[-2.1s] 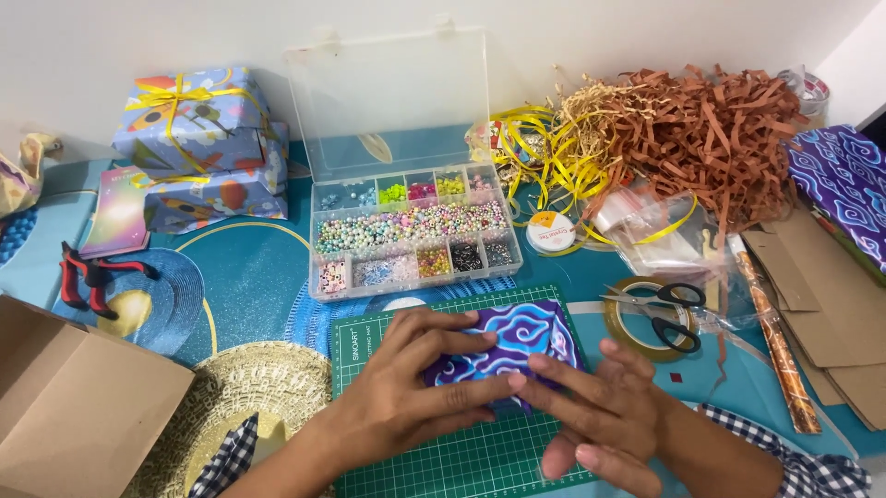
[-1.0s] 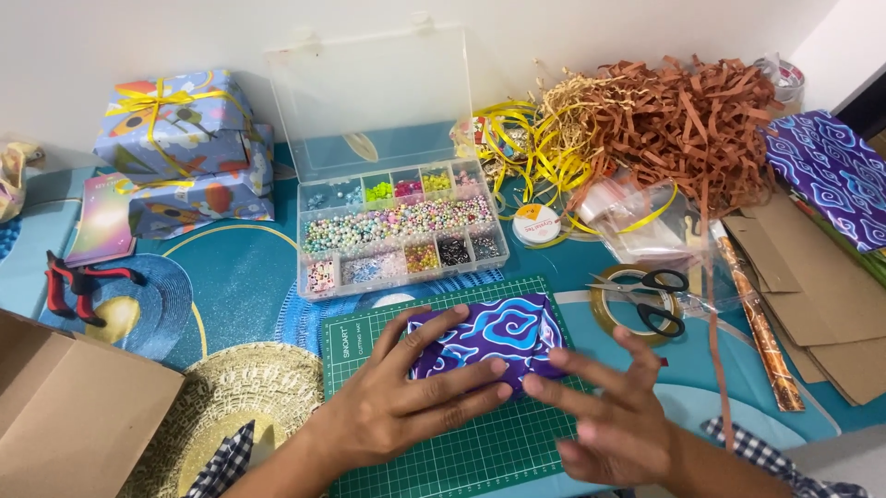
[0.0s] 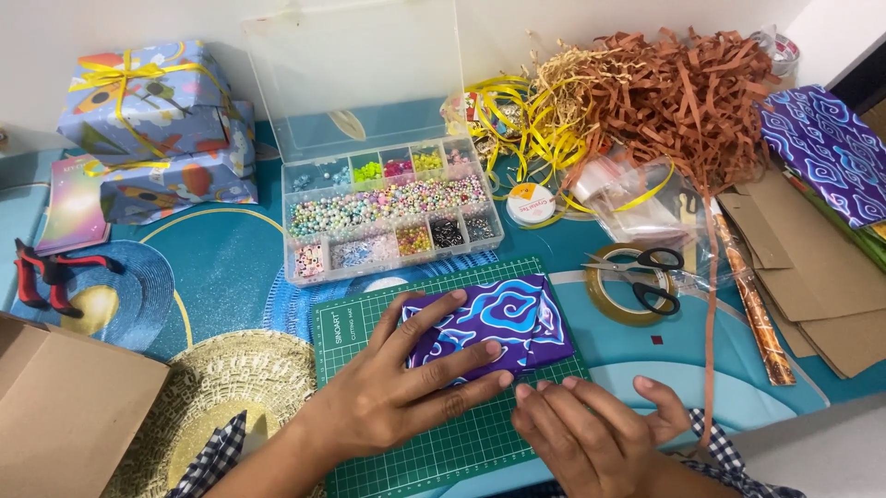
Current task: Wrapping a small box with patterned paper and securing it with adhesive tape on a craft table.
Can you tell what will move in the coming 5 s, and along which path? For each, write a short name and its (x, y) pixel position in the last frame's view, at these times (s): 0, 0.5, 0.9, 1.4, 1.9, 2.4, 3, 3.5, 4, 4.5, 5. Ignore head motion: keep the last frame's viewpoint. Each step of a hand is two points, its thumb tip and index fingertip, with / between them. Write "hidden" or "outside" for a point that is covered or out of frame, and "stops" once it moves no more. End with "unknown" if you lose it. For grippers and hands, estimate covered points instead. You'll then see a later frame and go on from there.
box wrapped in purple patterned paper: (487, 332) (487, 331) (487, 327) (487, 326) (489, 324) (486, 323) (497, 399) (492, 390) (471, 382) (476, 403) (478, 421)
left hand: (470, 395)/(506, 378) (464, 397)/(503, 376) (462, 391)/(503, 369) (461, 393)/(502, 371) (464, 390)/(505, 368) (467, 392)/(503, 369) (447, 484)/(495, 494) (414, 346)/(455, 375) (495, 495)/(395, 361) (396, 412)/(383, 326) (462, 376)/(447, 284)
right hand: (513, 410)/(524, 401) (509, 418)/(517, 386) (517, 407)/(511, 379) (524, 403)/(522, 362) (507, 401)/(521, 374) (506, 410)/(512, 375) (531, 479)/(539, 377) (524, 472)/(554, 465) (509, 423)/(525, 329) (525, 436)/(510, 328) (510, 457)/(492, 332)

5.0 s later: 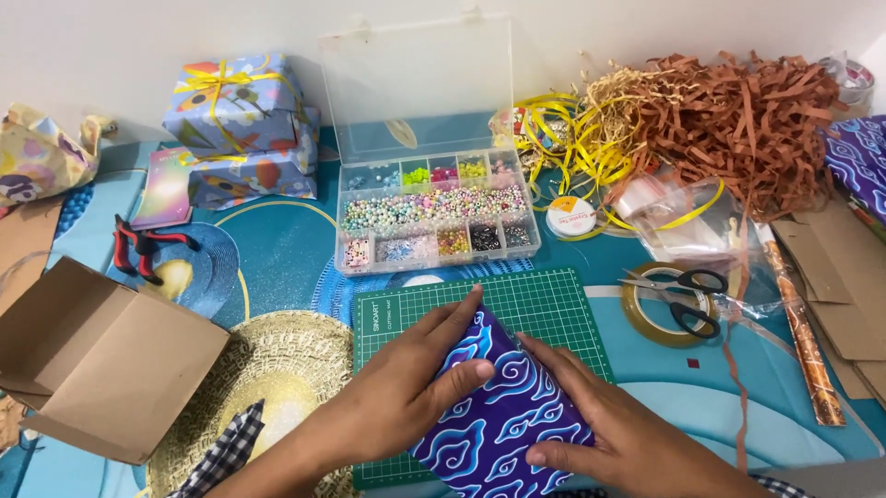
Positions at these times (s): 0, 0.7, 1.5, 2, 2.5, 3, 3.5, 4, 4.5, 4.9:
box wrapped in purple patterned paper: (498, 412) (511, 415) (536, 414) (518, 394) (506, 369) (503, 371) (503, 369) (502, 375) (463, 328) (452, 327)
left hand: (486, 362)/(480, 282) (450, 321)/(454, 337) (468, 346)/(468, 363) (445, 303)/(482, 289) (367, 345)/(390, 292) (400, 355)/(419, 320) (389, 360)/(411, 317) (452, 450)/(401, 359) (456, 413)/(370, 309) (413, 420)/(325, 290)
right hand: (527, 452)/(521, 334) (556, 424)/(506, 343) (572, 421)/(511, 347) (534, 357)/(514, 315) (607, 344)/(595, 286) (585, 355)/(566, 301) (599, 352)/(570, 293) (567, 417)/(578, 347) (510, 384)/(542, 283) (736, 420)/(729, 391)

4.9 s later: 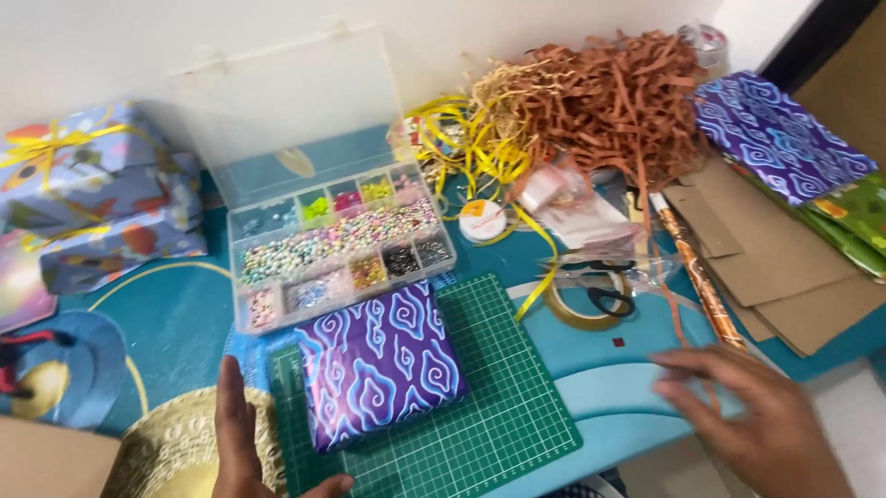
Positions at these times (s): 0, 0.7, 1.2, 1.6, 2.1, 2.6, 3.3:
long brown paper strip: (674, 311) (754, 326) outside hidden hidden hidden hidden
pile of shredded brown paper: (616, 107) (616, 107) (616, 107) (606, 95) (587, 89) (598, 95) (598, 95)
left hand: (354, 478)/(224, 363) (370, 448)/(281, 330) (302, 374)/(288, 333) (284, 353)/(288, 334) (281, 350)/(283, 334) (280, 338)/(291, 329) (372, 440)/(282, 331)
right hand: (661, 392)/(652, 364) (790, 279)/(787, 291) outside (616, 162)/(618, 91) (628, 113)/(642, 2) (617, 346)/(611, 336) (632, 336)/(625, 337)

